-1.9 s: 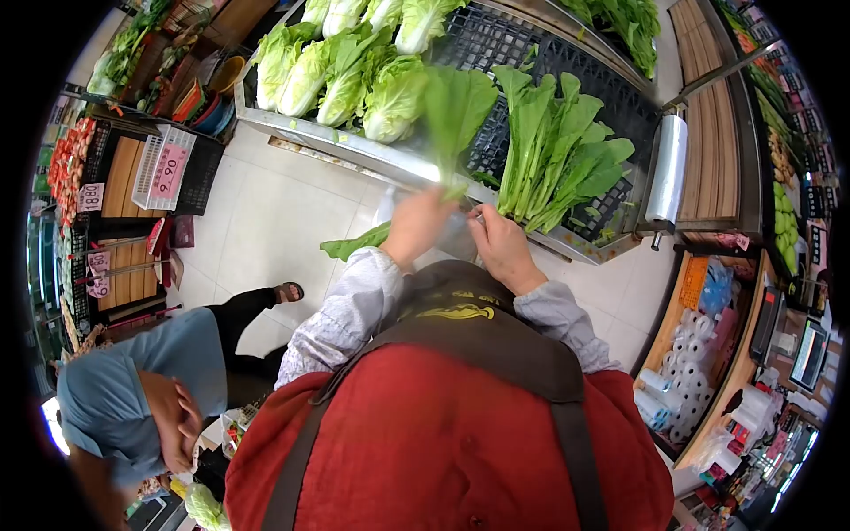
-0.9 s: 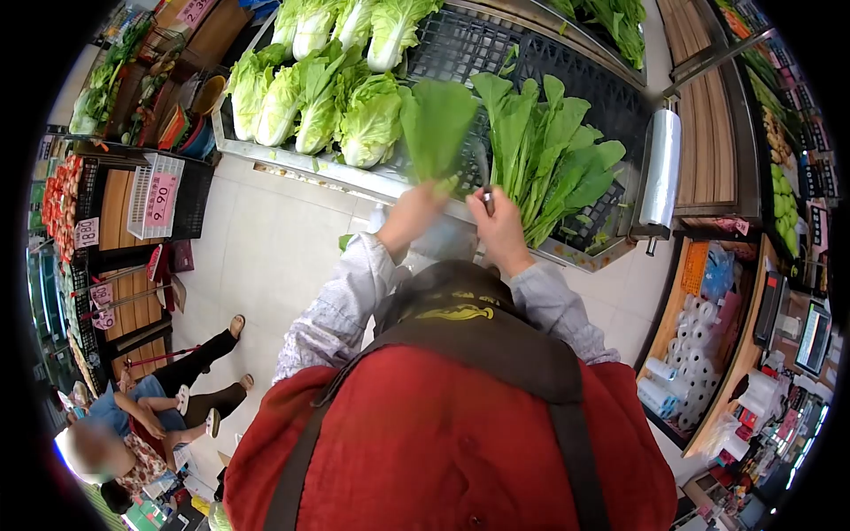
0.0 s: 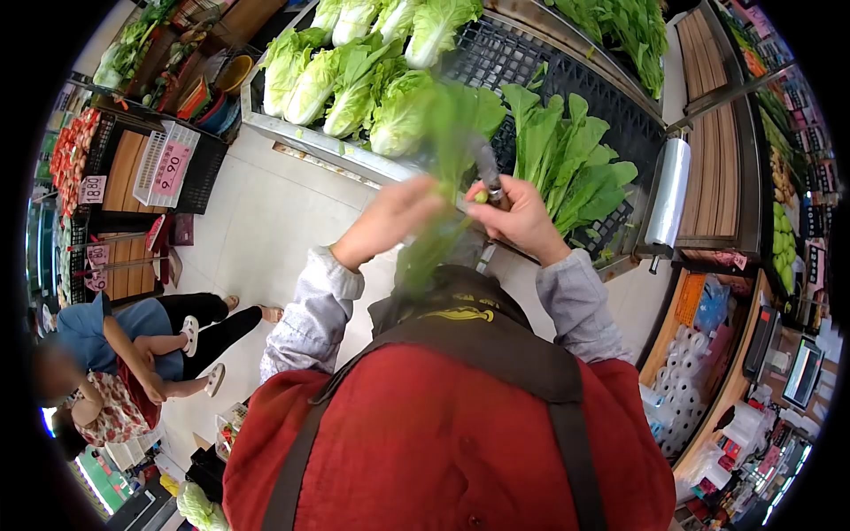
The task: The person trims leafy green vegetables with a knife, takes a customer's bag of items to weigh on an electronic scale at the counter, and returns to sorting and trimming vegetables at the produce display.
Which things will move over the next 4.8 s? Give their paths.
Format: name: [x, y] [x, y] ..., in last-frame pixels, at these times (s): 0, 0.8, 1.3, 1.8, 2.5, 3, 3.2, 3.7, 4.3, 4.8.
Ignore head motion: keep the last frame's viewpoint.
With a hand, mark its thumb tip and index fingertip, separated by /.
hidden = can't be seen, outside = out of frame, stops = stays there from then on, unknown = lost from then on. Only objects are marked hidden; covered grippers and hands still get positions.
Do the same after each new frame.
curved knife with wooden handle: [493, 186] [481, 189] [486, 187] [492, 188] [489, 185] [483, 185] [478, 184] [500, 186] [497, 191] [501, 206]
broad-leaved green stalk: [445, 186] [418, 165] [433, 161] [437, 169] [433, 155] [429, 147] [424, 145] [351, 191] [386, 156] [428, 121]
left hand: [439, 204]/[442, 203] [382, 173]/[395, 166] [465, 251]/[484, 240] [448, 234]/[458, 216] [467, 229]/[470, 200] [449, 230]/[446, 208] [444, 228]/[440, 209] [410, 207]/[405, 194] [418, 223]/[419, 211] [429, 198]/[426, 180]
right hand: [472, 211]/[473, 198] [463, 202]/[463, 206] [464, 210]/[461, 195] [467, 209]/[468, 189] [471, 206]/[463, 191] [458, 208]/[467, 201] [455, 205]/[466, 201] [478, 185]/[481, 180] [483, 191]/[495, 180] [497, 221]/[516, 195]

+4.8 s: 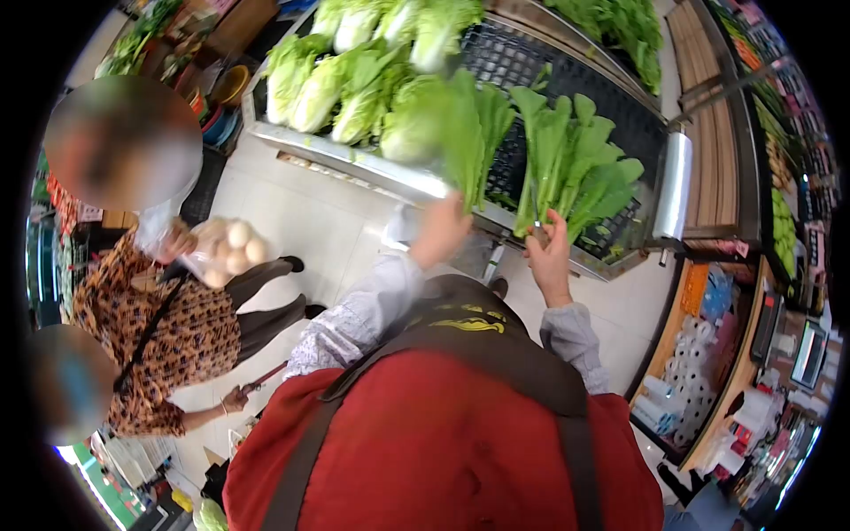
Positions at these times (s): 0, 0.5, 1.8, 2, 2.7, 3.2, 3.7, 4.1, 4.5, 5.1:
curved knife with wooden handle: [538, 223] [613, 253] hidden hidden [624, 277] hidden hidden hidden hidden hidden
clear plastic bag of eggs: [226, 250] [226, 250] [323, 286] [251, 291] [429, 302] [683, 352] [763, 363] [792, 356] [796, 344] [794, 325]
broad-leaved green stalk: [462, 139] [519, 136] hidden hidden hidden hidden hidden hidden hidden hidden
left hand: [468, 216]/[463, 198] [515, 199]/[502, 178] [312, 285]/[283, 277] [325, 274]/[297, 266] [510, 293]/[499, 274] [675, 368]/[677, 361] [748, 359]/[756, 347] [776, 323]/[781, 313] [790, 283]/[786, 287] [794, 293]/[791, 293]
right hand: [533, 236]/[549, 211] [605, 265]/[620, 254] [429, 230]/[428, 181] [291, 329]/[256, 252] [458, 407]/[452, 336] [697, 384]/[697, 372] [774, 359]/[769, 354] [796, 359]/[792, 357] [802, 353]/[798, 353] [800, 340]/[795, 341]

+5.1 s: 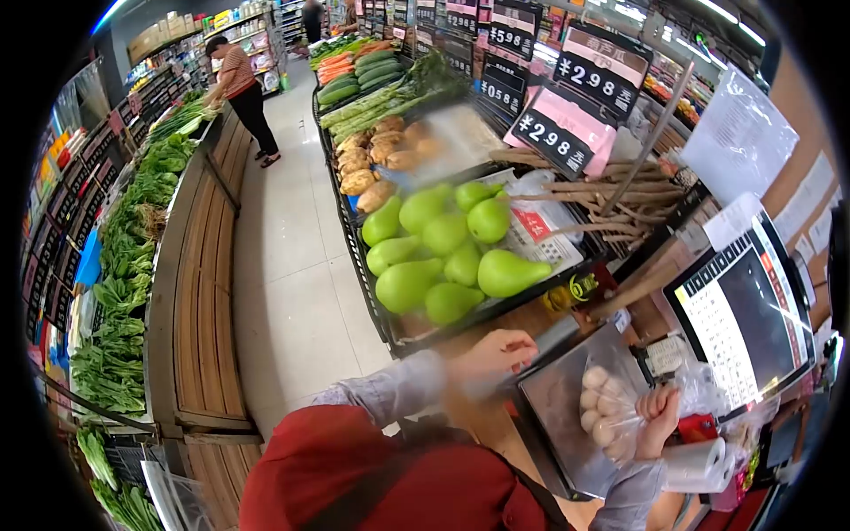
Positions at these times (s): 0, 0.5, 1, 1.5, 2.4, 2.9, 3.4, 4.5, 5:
clear plastic bag of eggs: [611, 409] [607, 413] [604, 422] [613, 423] [610, 421] [606, 425] [615, 424] [595, 423] [575, 433]
left hand: [536, 354]/[534, 356] [548, 366]/[548, 365] [567, 392]/[568, 390] [559, 383]/[561, 381] [579, 415]/[587, 381] [579, 435]/[603, 386] [597, 440]/[615, 400] [603, 409]/[611, 389] [589, 404]/[592, 393]
right hand: [681, 390]/[662, 409] [667, 390]/[650, 410] [626, 413]/[615, 411] [686, 401]/[693, 384] [670, 435]/[677, 423] [618, 451]/[648, 414] [613, 427]/[620, 419] [609, 421]/[619, 413] [653, 405]/[655, 405]

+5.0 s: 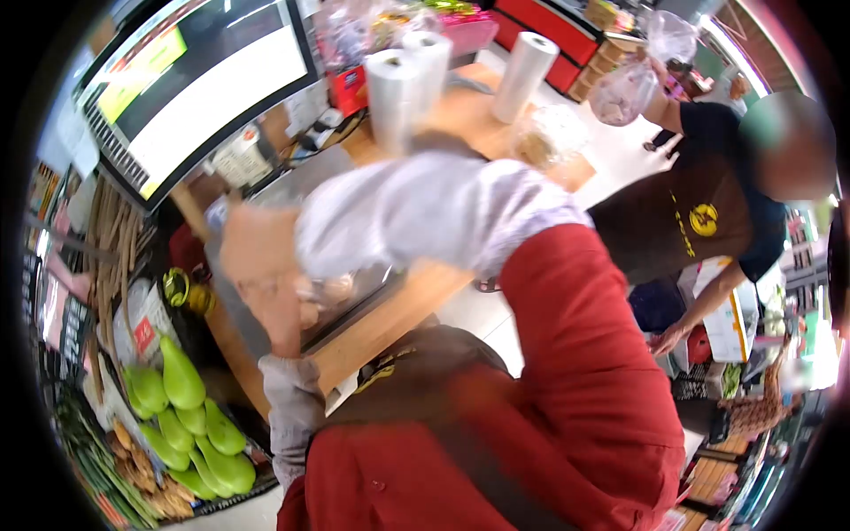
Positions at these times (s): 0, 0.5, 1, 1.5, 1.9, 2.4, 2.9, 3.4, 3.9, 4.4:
clear plastic bag of eggs: [312, 295] [312, 276] [309, 294] [298, 274] [291, 282] [291, 280] [279, 278] [280, 287] [395, 316] [503, 249]
left hand: [281, 279]/[270, 272] [294, 270]/[270, 251] [283, 281]/[265, 262] [254, 265]/[264, 250] [234, 258]/[257, 246] [224, 261]/[245, 241] [234, 269]/[250, 244] [239, 274]/[244, 249] [237, 378]/[208, 331] [283, 382]/[268, 359]
right hand: [240, 236]/[246, 226] [252, 287]/[207, 249] [270, 267]/[293, 286] [414, 273]/[416, 266] [296, 280]/[295, 269] [251, 262]/[241, 246] [257, 277]/[254, 259] [263, 287]/[265, 273] [385, 307]/[371, 290] [510, 241]/[512, 244]

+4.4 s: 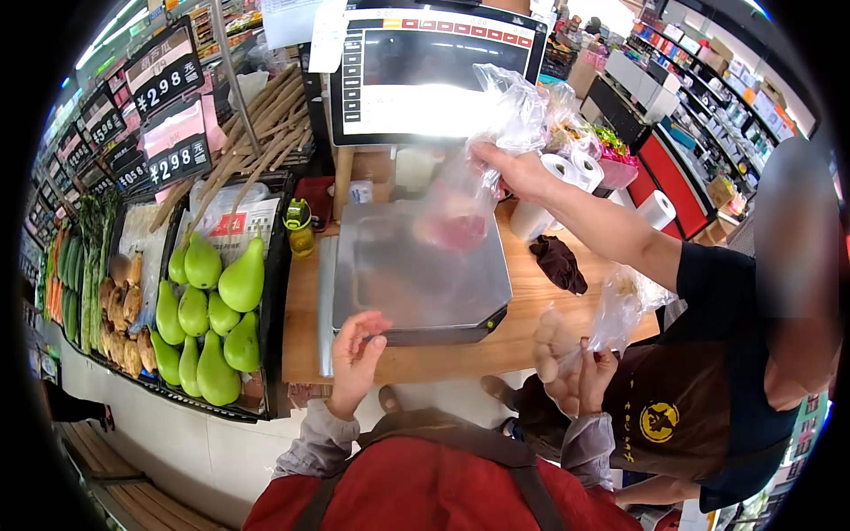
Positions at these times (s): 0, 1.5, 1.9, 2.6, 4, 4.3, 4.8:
clear plastic bag of eggs: [568, 352] [543, 280] [541, 281] [538, 277] hidden hidden hidden
left hand: [380, 336]/[378, 313] [308, 404]/[314, 396] [315, 384]/[320, 379] [320, 350]/[326, 347] outside outside outside
right hand: [583, 343]/[583, 346] [554, 263]/[553, 265] [555, 265]/[556, 265] [553, 279]/[558, 274] outside outside outside

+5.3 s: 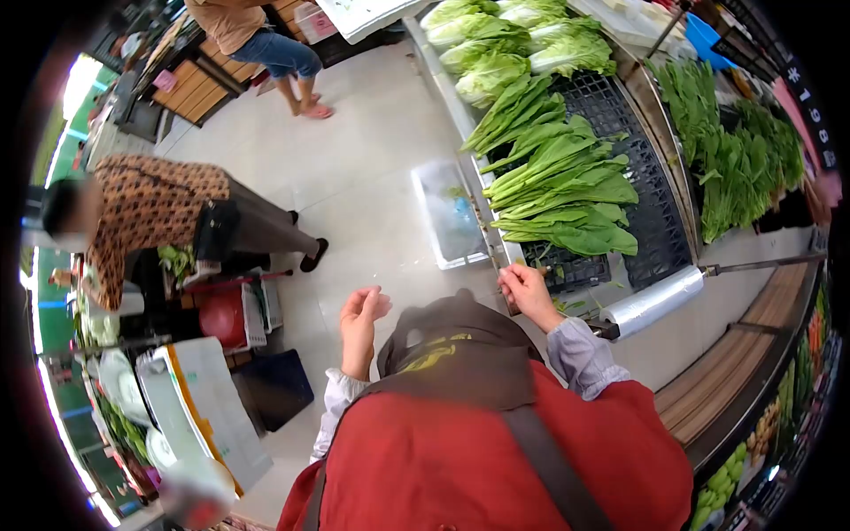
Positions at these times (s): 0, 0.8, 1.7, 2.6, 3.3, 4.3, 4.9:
small leafy green stalk: hidden hidden hidden [588, 230] [598, 248] [587, 262] [587, 262]
left hand: [373, 292]/[377, 291] [472, 143]/[470, 122] [467, 135]/[476, 127] [468, 139]/[477, 127] [503, 173]/[507, 165] [509, 170]/[507, 172] [510, 176]/[509, 176]
right hand: [503, 271]/[502, 285] [506, 272]/[499, 279] [490, 212]/[487, 218] [495, 165]/[513, 166] [545, 245]/[558, 240] [513, 224]/[525, 230] [507, 188]/[510, 191]

